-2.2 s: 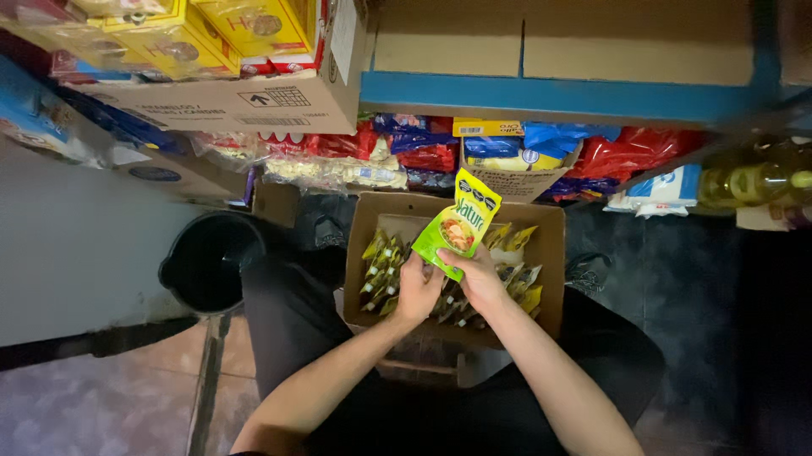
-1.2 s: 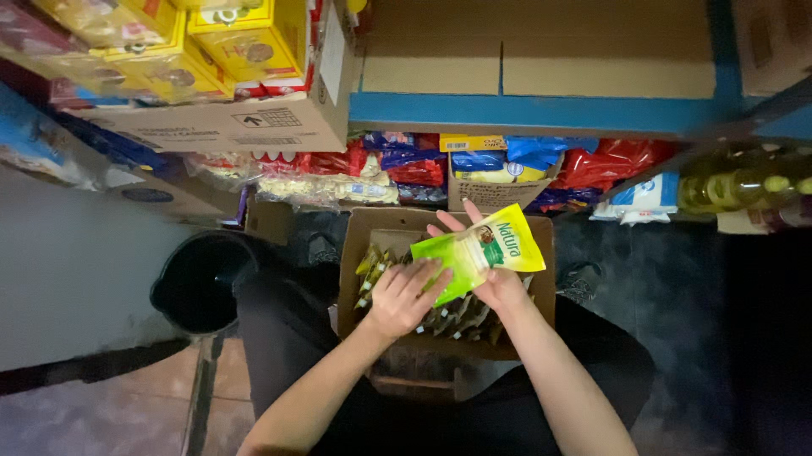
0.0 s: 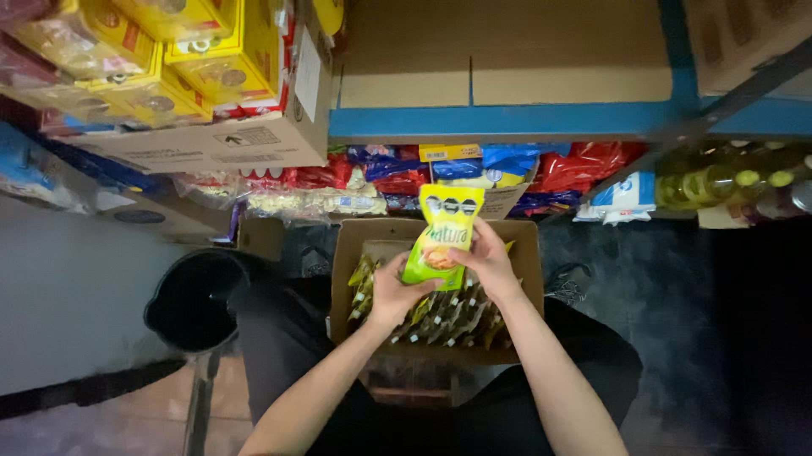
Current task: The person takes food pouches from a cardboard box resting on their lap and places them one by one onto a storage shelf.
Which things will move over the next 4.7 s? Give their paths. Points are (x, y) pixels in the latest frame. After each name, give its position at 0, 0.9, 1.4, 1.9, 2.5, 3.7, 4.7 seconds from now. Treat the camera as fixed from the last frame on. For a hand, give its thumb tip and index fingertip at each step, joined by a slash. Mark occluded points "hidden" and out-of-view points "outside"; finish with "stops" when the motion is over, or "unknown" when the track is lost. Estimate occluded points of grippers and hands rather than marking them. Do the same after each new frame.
green and yellow Natura pouch: (444, 237) (601, 25) outside outside outside outside hidden
left hand: (441, 283)/(425, 260) (595, 87)/(590, 55) (630, 17)/outside (622, 16)/outside outside (612, 20)/outside (442, 309)/(435, 308)
right hand: (445, 255)/(456, 213) (494, 211)/(487, 208) (492, 204)/(484, 205) (490, 205)/(481, 207) (483, 207)/(475, 209) (492, 207)/(483, 207) (590, 212)/(586, 210)

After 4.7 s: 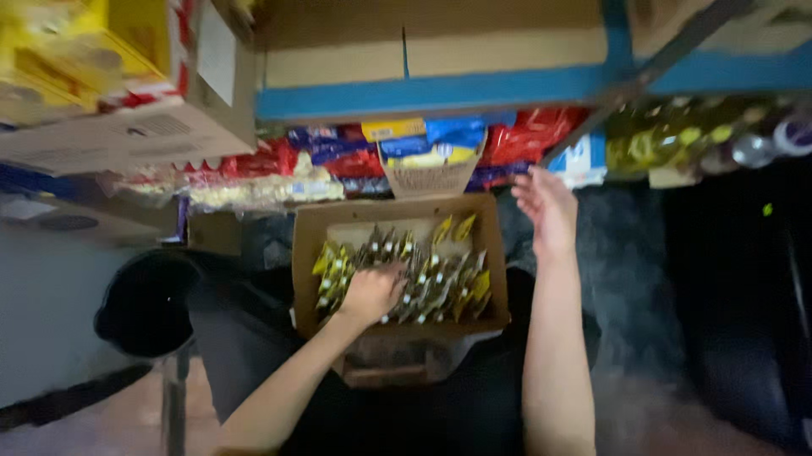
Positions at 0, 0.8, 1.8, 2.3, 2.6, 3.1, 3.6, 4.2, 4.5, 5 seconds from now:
yellow CadaDia mayonnaise pouch: (443, 231) (443, 231) (448, 226) (375, 255) (376, 250) (415, 211) (377, 227) (398, 230) (407, 249) (410, 244)
left hand: (401, 284)/(396, 283) (428, 245)/(424, 253) (431, 226)/(431, 231) (352, 208)/(358, 208) (344, 199)/(351, 205) (389, 227)/(389, 217) (395, 231)/(394, 231) (394, 230)/(402, 230) (400, 227)/(397, 236) (403, 228)/(398, 233)
right hand: (534, 174)/(531, 172) (535, 172)/(536, 165) (497, 172)/(486, 169) (376, 279)/(381, 260) (376, 275)/(384, 251) (401, 237)/(417, 219) (395, 245)/(397, 229) (401, 247)/(404, 232) (406, 239)/(412, 249) (412, 237)/(414, 246)

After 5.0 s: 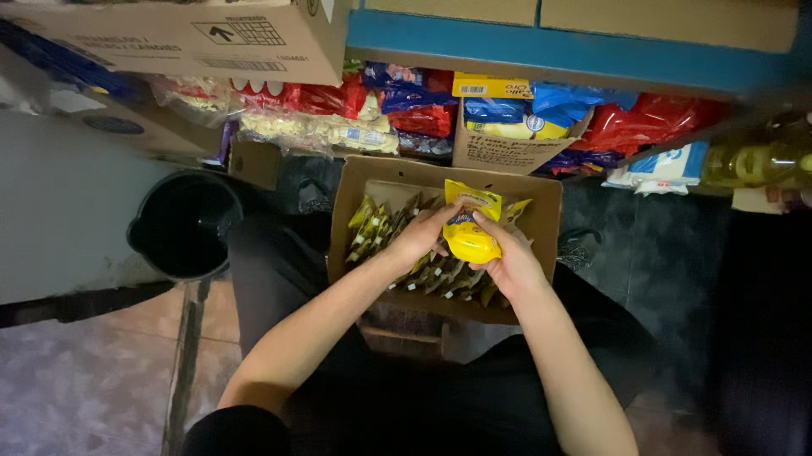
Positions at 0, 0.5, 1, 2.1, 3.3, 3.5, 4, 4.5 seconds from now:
yellow CadaDia mayonnaise pouch: (472, 223) (480, 212) (499, 194) (501, 191) (499, 174) (535, 148) outside outside
left hand: (475, 205)/(459, 207) (462, 201)/(460, 218) (472, 229)/(475, 183) (461, 223)/(466, 186) (497, 234)/(496, 192) (535, 202)/(527, 158) outside outside
right hand: (475, 215)/(471, 223) (475, 210)/(477, 209) (493, 211)/(497, 193) (473, 226)/(494, 190) (504, 237)/(525, 165) (566, 187)/(580, 149) (546, 166)/(554, 149) (548, 164)/(553, 149)

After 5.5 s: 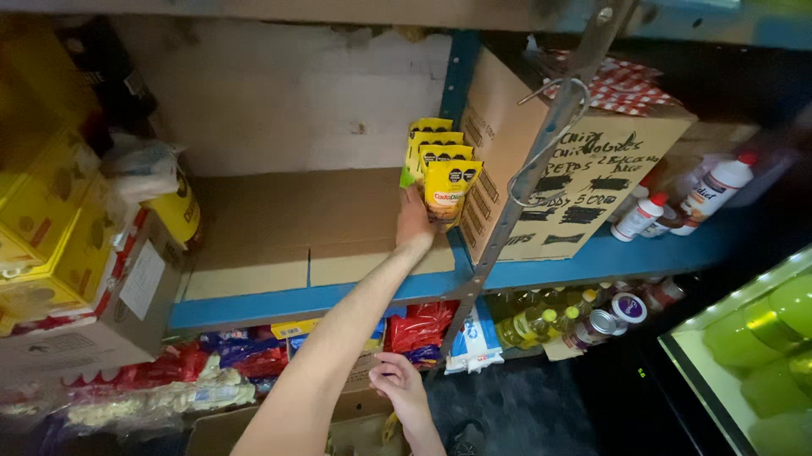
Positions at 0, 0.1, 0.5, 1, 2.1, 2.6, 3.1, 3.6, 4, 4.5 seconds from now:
yellow CadaDia mayonnaise pouch: (449, 193) (449, 192) (449, 191) (441, 225) stops
yellow CadaDia mayonnaise pouch: (393, 421) (393, 421) (393, 421) (393, 421) (393, 421) (398, 429) (392, 414) outside (310, 435) (329, 418)
left hand: (443, 225)/(419, 190) (442, 224)/(418, 188) (442, 222)/(417, 191) (446, 224)/(410, 191) (390, 444)/(388, 449) (390, 428)/(386, 434) (377, 417)/(378, 420) (275, 414)/(285, 422) (235, 413)/(258, 422) (312, 449)/(298, 414)
right hand: (371, 369)/(374, 356) (372, 369)/(374, 357) (371, 368)/(373, 356) (376, 371)/(379, 356) (463, 354)/(456, 359) (433, 356)/(427, 357) (415, 355)/(400, 361) outside/(280, 450) outside/(294, 441) (330, 411)/(326, 412)

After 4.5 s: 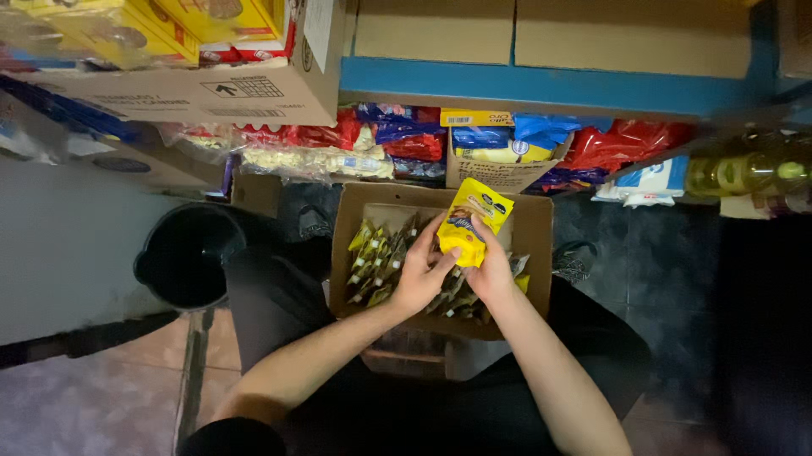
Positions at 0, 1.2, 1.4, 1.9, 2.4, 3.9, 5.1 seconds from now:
yellow CadaDia mayonnaise pouch: (473, 222) (470, 224) (467, 223) (470, 224) (469, 220) (468, 181) outside
left hand: (456, 246)/(442, 210) (464, 258)/(442, 210) (460, 256)/(437, 209) (451, 256)/(433, 214) (442, 245)/(439, 220) (483, 224)/(463, 190) (726, 19)/outside
right hand: (471, 214)/(464, 212) (464, 219)/(462, 218) (459, 223)/(458, 222) (453, 228)/(453, 221) (445, 233)/(453, 218) (479, 226)/(493, 192) (560, 173)/(522, 175)

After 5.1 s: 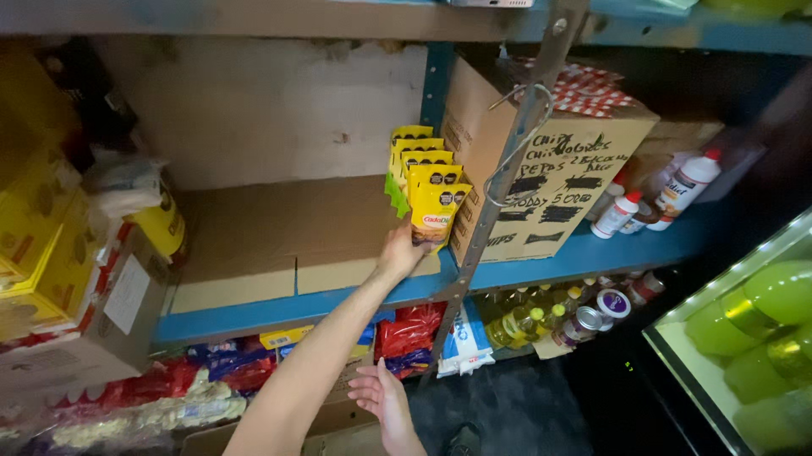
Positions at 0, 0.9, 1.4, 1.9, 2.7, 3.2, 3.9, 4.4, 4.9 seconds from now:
left hand: (435, 245)/(420, 217) (436, 245)/(399, 216) (436, 257)/(400, 224) (350, 370)/(340, 363) outside outside outside outside outside
right hand: (383, 360)/(357, 371) (379, 362)/(353, 374) (381, 363)/(356, 375) (392, 369)/(380, 374) (424, 362)/(418, 358) (417, 364)/(416, 354) (413, 361)/(411, 360) (349, 394)/(348, 388) outside

